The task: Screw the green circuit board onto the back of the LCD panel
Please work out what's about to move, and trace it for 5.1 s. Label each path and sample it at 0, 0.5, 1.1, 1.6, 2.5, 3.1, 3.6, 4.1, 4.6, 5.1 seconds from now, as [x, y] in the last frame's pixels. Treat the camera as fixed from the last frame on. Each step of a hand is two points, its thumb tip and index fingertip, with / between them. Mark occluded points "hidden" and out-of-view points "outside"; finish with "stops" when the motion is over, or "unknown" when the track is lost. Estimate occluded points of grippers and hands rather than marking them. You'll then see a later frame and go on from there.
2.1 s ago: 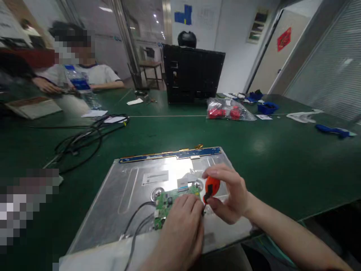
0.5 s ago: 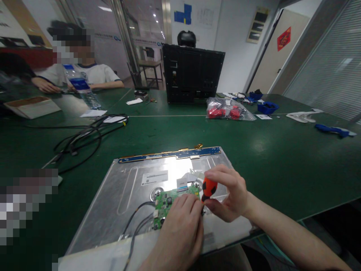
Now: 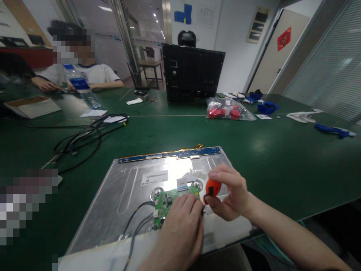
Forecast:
right hand: [210, 198]/[209, 177] [214, 200]/[209, 177] [216, 204]/[208, 178] [211, 199]/[209, 176] [211, 205]/[205, 176] [211, 200]/[208, 177] [217, 199]/[204, 176] [207, 210]/[207, 177] [207, 197]/[210, 175] [202, 209]/[208, 176]

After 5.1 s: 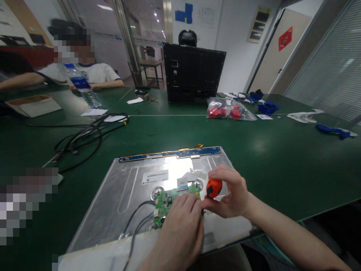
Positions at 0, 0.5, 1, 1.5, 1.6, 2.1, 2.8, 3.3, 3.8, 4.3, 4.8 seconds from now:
right hand: [202, 208]/[209, 176] [207, 195]/[207, 170] [203, 199]/[207, 175] [211, 193]/[206, 171] [211, 196]/[206, 172] [202, 197]/[200, 173] [201, 202]/[202, 173] [206, 194]/[213, 166] [200, 200]/[203, 173] [210, 196]/[208, 170] [202, 199]/[197, 175]

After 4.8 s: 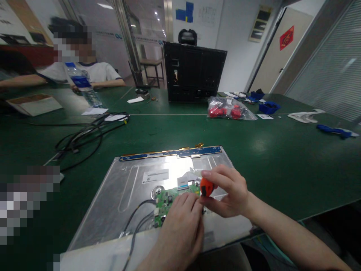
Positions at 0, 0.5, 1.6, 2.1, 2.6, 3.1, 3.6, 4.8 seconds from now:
orange and black screwdriver: [206, 189] [209, 190] [207, 187] [209, 189] [209, 187] [212, 190] [214, 188] [208, 188]
right hand: [202, 198]/[198, 174] [206, 202]/[203, 173] [203, 195]/[200, 172] [210, 200]/[204, 172] [202, 196]/[202, 170] [211, 204]/[206, 176] [205, 192]/[205, 168] [208, 194]/[202, 175]

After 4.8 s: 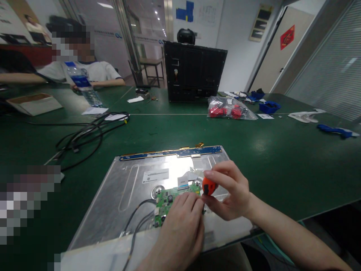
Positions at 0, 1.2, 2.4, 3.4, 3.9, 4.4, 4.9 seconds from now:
right hand: [208, 193]/[202, 175] [208, 206]/[213, 177] [204, 197]/[201, 177] [212, 195]/[209, 170] [205, 196]/[205, 172] [213, 198]/[208, 172] [206, 192]/[206, 168]

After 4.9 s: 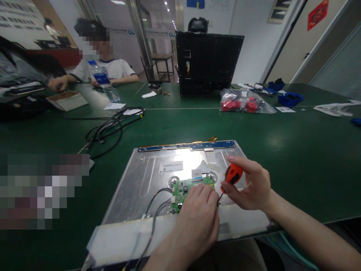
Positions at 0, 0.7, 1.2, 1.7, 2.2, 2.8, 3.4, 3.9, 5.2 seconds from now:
right hand: [225, 183]/[228, 158] [226, 184]/[224, 155] [222, 193]/[225, 164] [228, 187]/[229, 161] [225, 184]/[227, 157] [230, 188]/[231, 159] [223, 183]/[225, 157] [225, 185]/[231, 163] [225, 185]/[228, 163]

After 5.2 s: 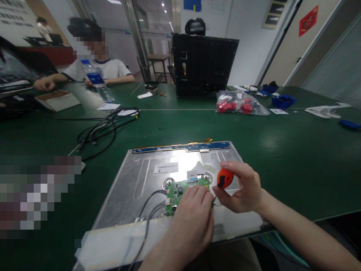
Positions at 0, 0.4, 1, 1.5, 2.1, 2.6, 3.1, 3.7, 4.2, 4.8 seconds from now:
right hand: [218, 187]/[220, 165] [223, 189]/[224, 160] [218, 187]/[221, 161] [216, 194]/[219, 170] [215, 198]/[220, 163] [222, 186]/[220, 156] [219, 193]/[227, 166] [225, 188]/[230, 160] [214, 189]/[219, 166] [217, 186]/[221, 164]

